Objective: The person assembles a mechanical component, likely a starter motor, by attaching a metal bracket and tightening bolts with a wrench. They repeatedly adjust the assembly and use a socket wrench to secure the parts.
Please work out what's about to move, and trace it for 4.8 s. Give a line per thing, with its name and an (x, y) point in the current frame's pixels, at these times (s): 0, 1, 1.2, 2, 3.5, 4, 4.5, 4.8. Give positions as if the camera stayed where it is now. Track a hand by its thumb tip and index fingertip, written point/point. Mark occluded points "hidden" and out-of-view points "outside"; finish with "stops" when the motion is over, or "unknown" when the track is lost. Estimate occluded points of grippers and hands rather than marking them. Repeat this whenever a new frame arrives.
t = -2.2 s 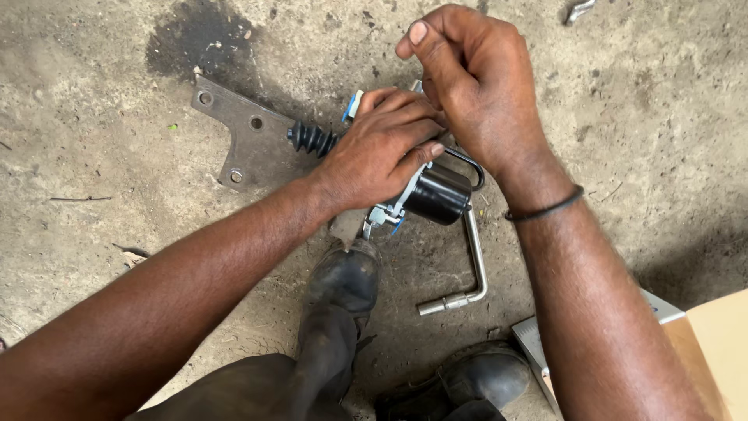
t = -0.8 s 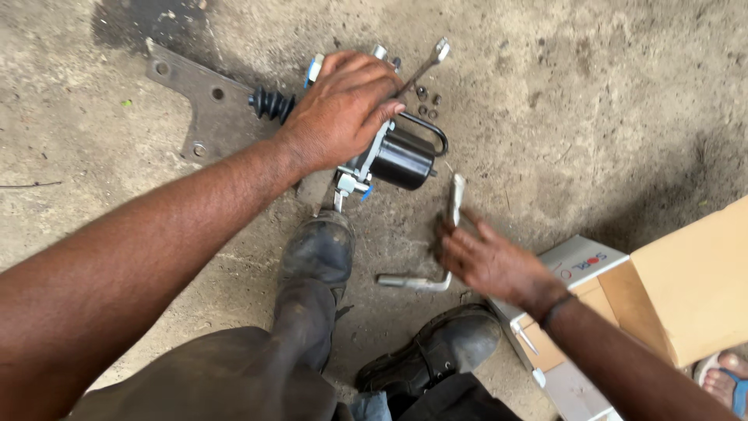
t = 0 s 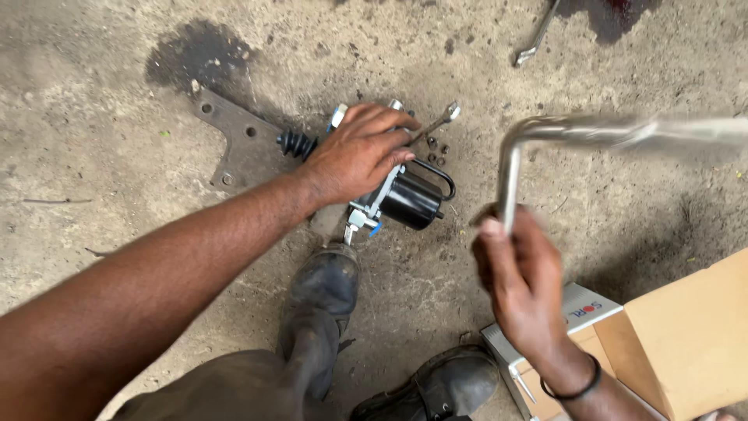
silver and black clutch booster assembly: (388, 187) (389, 178) (388, 180) (391, 181) (391, 173) (395, 164) stops
rusty metal mounting bracket: (251, 152) (251, 152) (251, 152) (251, 152) (260, 193) (279, 167) (260, 198) (260, 198)
L-shaped socket wrench: (532, 129) (399, 222) (440, 155) (416, 122) (442, 129) (484, 51) (479, 42) (473, 41)
silver open-end wrench: (432, 126) (432, 126) (432, 126) (432, 126) (406, 86) (403, 58) (375, 43) (389, 60)
left hand: (412, 163)/(414, 148) (409, 157)/(414, 142) (408, 155)/(417, 132) (400, 159)/(408, 137) (382, 132)/(389, 122) (390, 112)/(397, 112) (384, 77)/(393, 93) (396, 99)/(402, 96)
right hand: (494, 227)/(483, 234) (445, 220)/(462, 215) (464, 166)/(472, 175) (449, 143)/(459, 151) (463, 131)/(470, 140) (478, 134)/(466, 163) (483, 125)/(471, 159) (481, 122)/(467, 156)

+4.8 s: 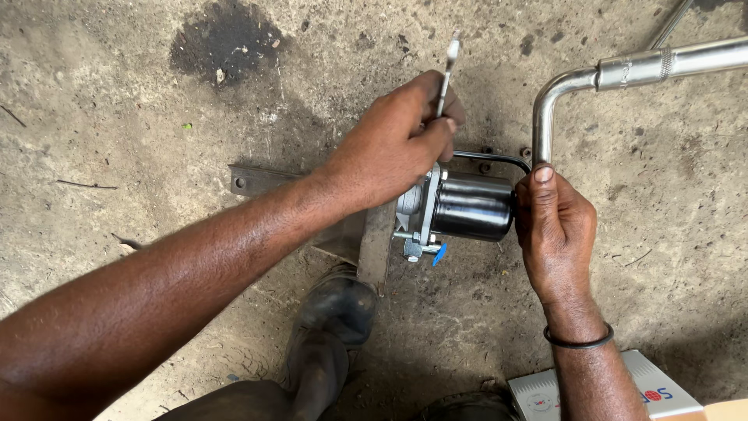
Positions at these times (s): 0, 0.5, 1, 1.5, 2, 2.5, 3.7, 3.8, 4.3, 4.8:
silver and black clutch booster assembly: (431, 201) (428, 200) (423, 214) (424, 216) (425, 221) (421, 218) (423, 223) stops
L-shaped socket wrench: (566, 82) (558, 76) (456, 79) (491, 88) (483, 91) (586, 22) (460, 72) (510, 67) (575, 45) (546, 59)
silver open-end wrench: (443, 94) (444, 90) (443, 148) stops
left hand: (445, 127)/(452, 123) (452, 126)/(436, 122) (442, 170)/(410, 113) (443, 167)/(409, 109) (445, 168)/(411, 108) (447, 178)/(414, 114) (447, 179)/(415, 108) (444, 181)/(416, 114) (440, 182)/(416, 118) (435, 178)/(415, 118)
right hand: (546, 171)/(519, 206) (540, 170)/(516, 204) (497, 160)/(521, 151) (498, 146)/(512, 129) (495, 137)/(526, 129) (569, 132)/(563, 122) (492, 149)/(523, 149) (531, 142)/(552, 124) (557, 144)/(562, 154) (517, 125)/(529, 132)

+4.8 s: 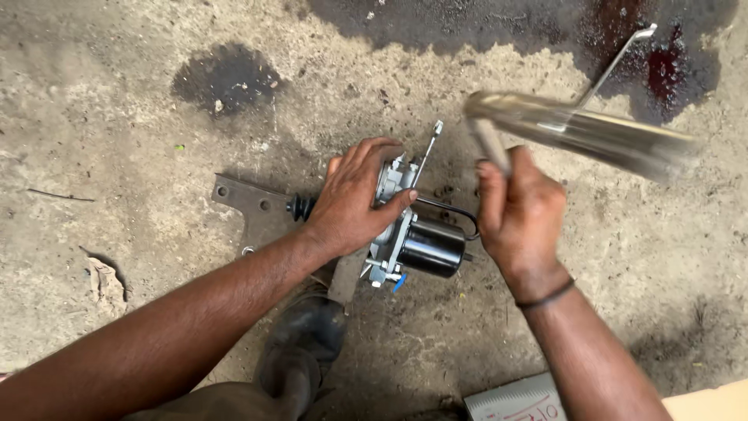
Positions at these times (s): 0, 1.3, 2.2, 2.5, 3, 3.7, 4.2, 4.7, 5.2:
L-shaped socket wrench: (493, 108) (546, 240) stops
silver open-end wrench: (425, 158) (425, 158) (453, 163) (437, 151) (428, 180) (423, 177) (423, 187) (445, 168) (442, 160)
left hand: (410, 196)/(394, 147) (393, 177)/(397, 150) (388, 175)/(396, 148) (389, 178)/(397, 148) (385, 186)/(398, 152) stops
right hand: (475, 154)/(483, 161) (473, 166)/(466, 178) (458, 155)/(457, 169) (440, 134)/(446, 136) (439, 108)/(443, 134) (444, 117)/(436, 122) (421, 170)/(429, 154) (437, 161)/(438, 150) (466, 124)/(453, 136)

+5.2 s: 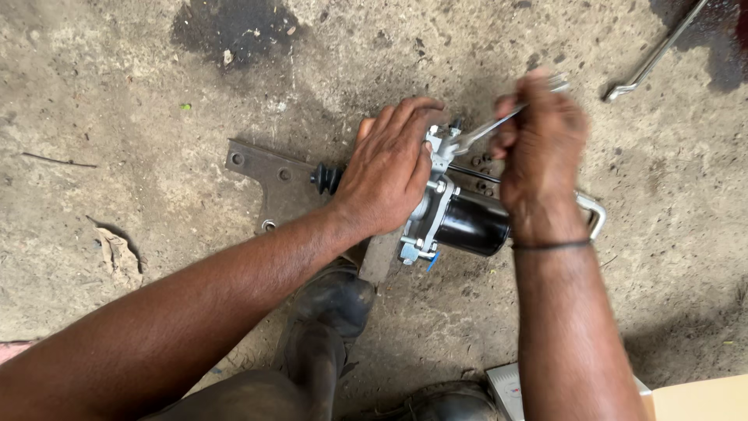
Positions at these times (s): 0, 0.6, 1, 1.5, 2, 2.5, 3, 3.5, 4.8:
rusty metal mounting bracket: (291, 195) (291, 195) (291, 195) (291, 195) (306, 203) (305, 200) (351, 226) stops
silver open-end wrench: (503, 120) (483, 130) (495, 137) (474, 175) (473, 121) (492, 118) (502, 110) (509, 108) (445, 148)
left hand: (422, 150)/(437, 114) (421, 149)/(437, 111) (417, 144)/(439, 111) (415, 142)/(436, 116) (408, 136)/(431, 118) (410, 138)/(430, 118) (408, 132)/(429, 118) (412, 134)/(433, 125) (416, 132)/(433, 125)
right hand: (527, 76)/(509, 91) (497, 106)/(479, 108) (473, 143)/(463, 141) (460, 177)/(462, 173) (490, 139)/(472, 133) (511, 108)/(492, 111) (508, 99)/(487, 103) (516, 90)/(493, 99) (448, 155)/(446, 138)

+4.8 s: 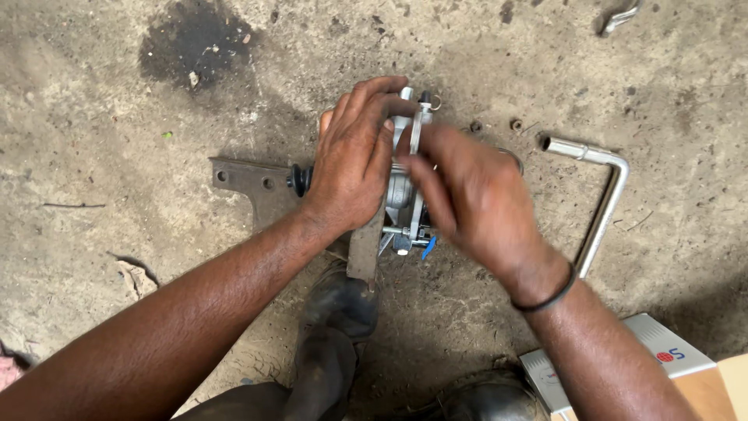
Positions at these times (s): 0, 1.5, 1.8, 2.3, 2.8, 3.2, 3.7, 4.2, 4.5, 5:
silver and black clutch booster assembly: (415, 189) (418, 187) (415, 185) (419, 186) (418, 186) (417, 183) (419, 185) (418, 180) (415, 186) (439, 85)
silver open-end wrench: (417, 131) (451, 166) (453, 162) (457, 156) (452, 155) (449, 157) (471, 142) (525, 166) (533, 150) (620, 128)
left hand: (389, 118)/(410, 107) (403, 175)/(407, 132) (401, 167)/(390, 153) (404, 166)/(398, 143) (402, 175)/(405, 127) (400, 171)/(404, 125) (406, 129)/(404, 113) (367, 101)/(354, 98) (357, 112)/(361, 119) (329, 50)/(328, 24)
right hand: (413, 141)/(412, 122) (440, 177)/(443, 155) (434, 178)/(441, 151) (436, 175)/(446, 150) (437, 175)/(447, 153) (436, 176)/(446, 149) (457, 169)/(466, 134) (490, 172)/(518, 163) (515, 155)/(523, 152) (584, 117)/(585, 101)

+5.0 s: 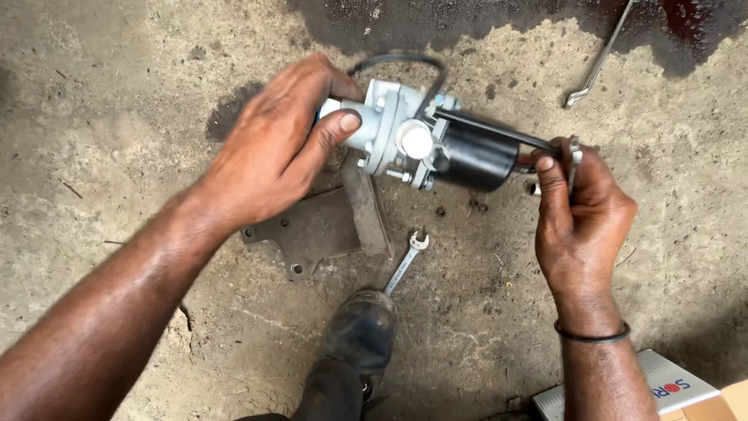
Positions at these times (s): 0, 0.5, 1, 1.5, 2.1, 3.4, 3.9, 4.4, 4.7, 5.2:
silver and black clutch booster assembly: (430, 140) (432, 137) (405, 152) (403, 166) (403, 176) (430, 157) (424, 165) (437, 178) (442, 197) (437, 190)
rusty metal mounting bracket: (327, 225) (327, 225) (327, 225) (327, 225) (366, 228) (349, 152) (348, 158) (331, 142) (324, 145) (315, 159)
silver open-end wrench: (573, 170) (561, 125) (511, 99) (498, 110) (506, 127) (585, 190) (576, 194) (563, 199) (542, 221) (550, 207)
left hand: (355, 118)/(353, 104) (359, 53)/(349, 51) (338, 95)/(349, 123) (334, 117)/(344, 147) (358, 214)/(349, 225) (333, 151)/(359, 169) (336, 152)/(351, 183) (356, 154)/(370, 175) (376, 157)/(374, 186) (372, 153)/(383, 176)
right hand: (544, 162)/(544, 152) (544, 124)/(537, 127) (494, 112)/(490, 123) (483, 121)/(482, 126) (488, 133)/(478, 142) (557, 178)/(532, 185) (552, 179)/(528, 190) (543, 190)/(529, 197) (517, 212)/(506, 218) (521, 207)/(514, 212)

